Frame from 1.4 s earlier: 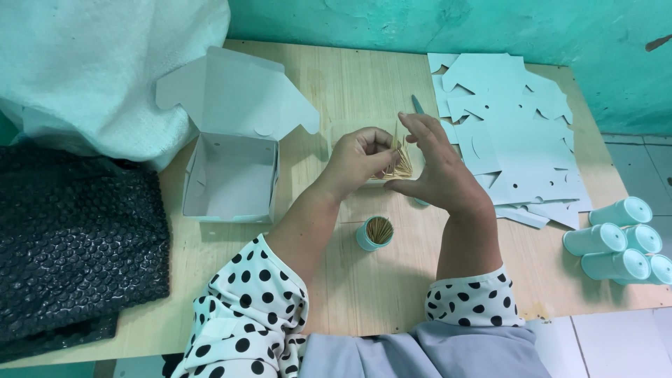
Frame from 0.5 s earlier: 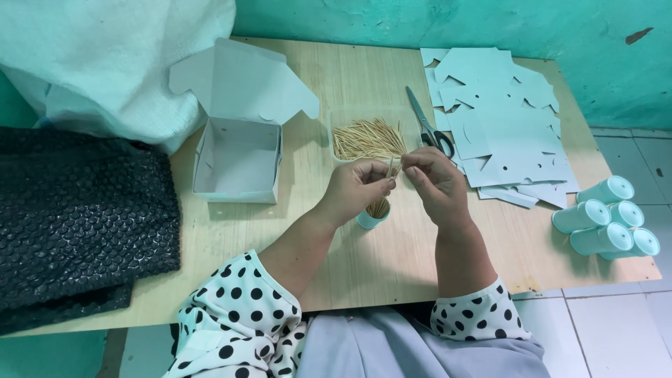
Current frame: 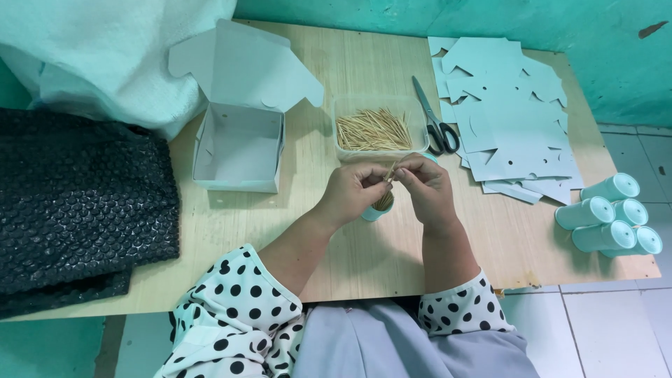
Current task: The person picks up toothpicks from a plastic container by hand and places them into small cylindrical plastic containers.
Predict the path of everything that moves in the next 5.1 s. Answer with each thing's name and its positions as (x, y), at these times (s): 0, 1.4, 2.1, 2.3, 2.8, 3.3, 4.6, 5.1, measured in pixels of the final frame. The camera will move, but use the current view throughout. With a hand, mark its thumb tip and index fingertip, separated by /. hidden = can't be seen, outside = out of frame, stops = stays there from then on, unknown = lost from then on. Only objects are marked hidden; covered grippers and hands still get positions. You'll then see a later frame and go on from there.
small bunch of toothpicks: (390, 176) (391, 180) (386, 191) (384, 193) (380, 195) hidden hidden hidden
left hand: (388, 185)/(393, 176) (390, 189)/(395, 181) (369, 192)/(385, 189) (367, 193)/(381, 189) (360, 189)/(377, 186) (368, 192)/(382, 180) (381, 222)/(379, 180) (386, 127)/(387, 126)
right hand: (396, 170)/(393, 167) (396, 173)/(395, 168) (390, 183)/(391, 182) (387, 186)/(388, 185) (383, 189)/(386, 187) (401, 178)/(394, 171) (377, 234)/(383, 181) (402, 122)/(400, 118)

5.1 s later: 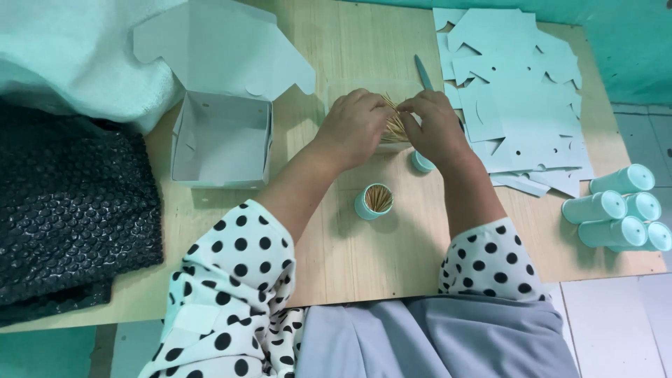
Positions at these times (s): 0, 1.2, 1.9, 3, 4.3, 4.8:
small bunch of toothpicks: hidden hidden (386, 98) (368, 88) (377, 107) (377, 109)
left hand: (385, 121)/(386, 118) (378, 120)/(366, 133) (385, 98)/(380, 87) (371, 83)/(374, 86) (387, 102)/(386, 108) (387, 108)/(385, 112)
right hand: (403, 113)/(400, 109) (393, 123)/(396, 121) (397, 106)/(396, 105) (398, 104)/(399, 89) (372, 134)/(369, 82) (370, 137)/(374, 76)

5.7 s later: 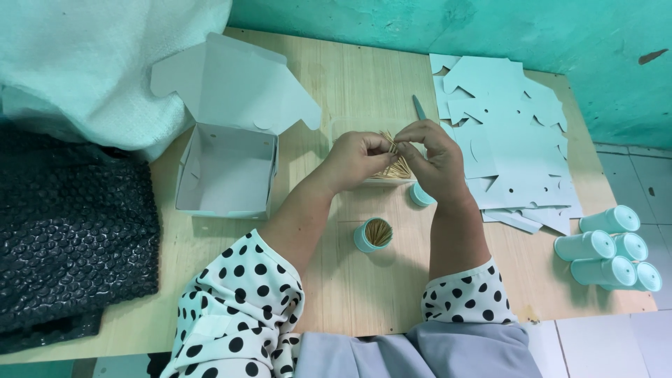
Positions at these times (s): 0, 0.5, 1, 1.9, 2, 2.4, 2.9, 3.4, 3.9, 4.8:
small bunch of toothpicks: (393, 149) (399, 204) (382, 229) hidden hidden hidden hidden hidden hidden hidden
left hand: (395, 157)/(396, 159) (402, 210)/(403, 215) (368, 220)/(383, 217) (369, 143)/(368, 150) (368, 145)/(364, 154) (368, 150)/(361, 161) (371, 142)/(365, 151) (383, 131)/(389, 127) (377, 125)/(381, 127) (382, 130)/(384, 135)
right hand: (401, 142)/(394, 137) (398, 201)/(399, 200) (385, 225)/(389, 223) (389, 149)/(392, 149) (387, 151)/(392, 152) (387, 152)/(390, 153) (390, 142)/(392, 141) (388, 138)/(385, 139) (384, 141)/(384, 133) (382, 163)/(393, 115)

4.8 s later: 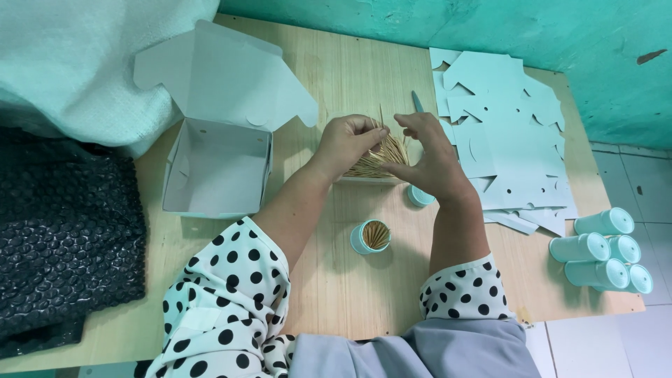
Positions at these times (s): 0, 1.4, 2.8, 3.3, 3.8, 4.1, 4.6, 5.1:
small bunch of toothpicks: (382, 130) (396, 156) (383, 230) (371, 235) hidden hidden hidden hidden
left hand: (383, 132)/(384, 136) (402, 168)/(396, 175) (385, 233)/(378, 227) (359, 225)/(370, 221) (367, 239)/(378, 221) (367, 242)/(375, 225) (370, 252)/(377, 235) (368, 251)/(375, 232)
right hand: (382, 166)/(395, 116) (380, 185)/(390, 117) (387, 228)/(388, 229) (374, 231)/(375, 229) (394, 261)/(383, 224) (388, 269)/(381, 230) (393, 262)/(384, 229) (389, 251)/(382, 218)

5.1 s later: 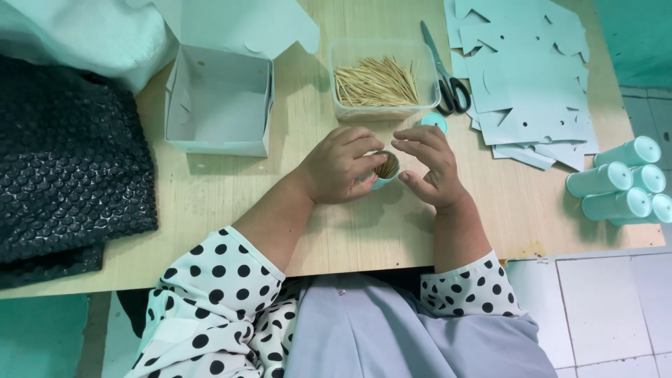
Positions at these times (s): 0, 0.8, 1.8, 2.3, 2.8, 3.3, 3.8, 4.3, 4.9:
small bunch of toothpicks: hidden hidden (397, 58) (397, 56) (399, 63) (400, 63) (401, 66) (409, 126) (384, 156)
left hand: (377, 177)/(384, 159) (393, 86)/(394, 89) (380, 65)/(385, 66) (396, 75)/(399, 73) (401, 73)/(401, 69) (403, 72)/(401, 70) (404, 77)/(405, 76) (408, 135)/(416, 133) (372, 133)/(385, 135)
right hand: (399, 174)/(391, 142) (415, 74)/(413, 68) (409, 56)/(407, 56) (397, 53)/(394, 59) (377, 103)/outside (387, 90)/(398, 18) (409, 63)/(412, 23) (415, 119)/(410, 113) (387, 150)/(389, 149)

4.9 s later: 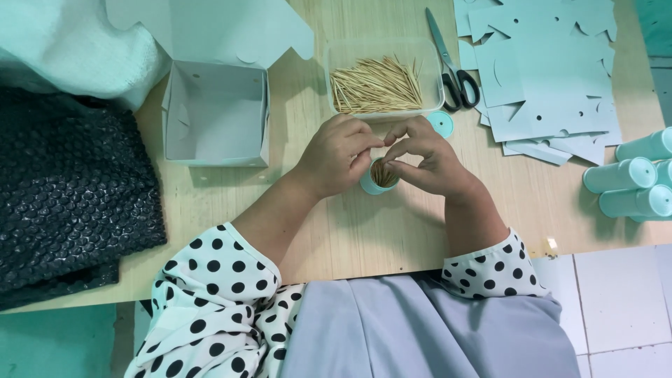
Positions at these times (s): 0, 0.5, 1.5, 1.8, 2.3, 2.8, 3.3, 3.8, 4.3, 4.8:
left hand: (368, 145)/(382, 146) (370, 156)/(381, 162) (373, 163)/(384, 165) (373, 164)/(384, 165) (378, 83)/(388, 90) (382, 91)/(368, 105) (378, 85)/(368, 103) (380, 61)/(387, 51) (372, 52)/(382, 46) (382, 67)/(390, 67)
right hand: (384, 161)/(386, 161) (401, 154)/(395, 150) (406, 164)/(393, 166) (409, 161)/(394, 166) (407, 83)/(404, 78) (394, 90)/(402, 87) (399, 79)/(398, 76) (391, 69)/(386, 67) (393, 70)/(388, 65) (407, 60)/(400, 51)

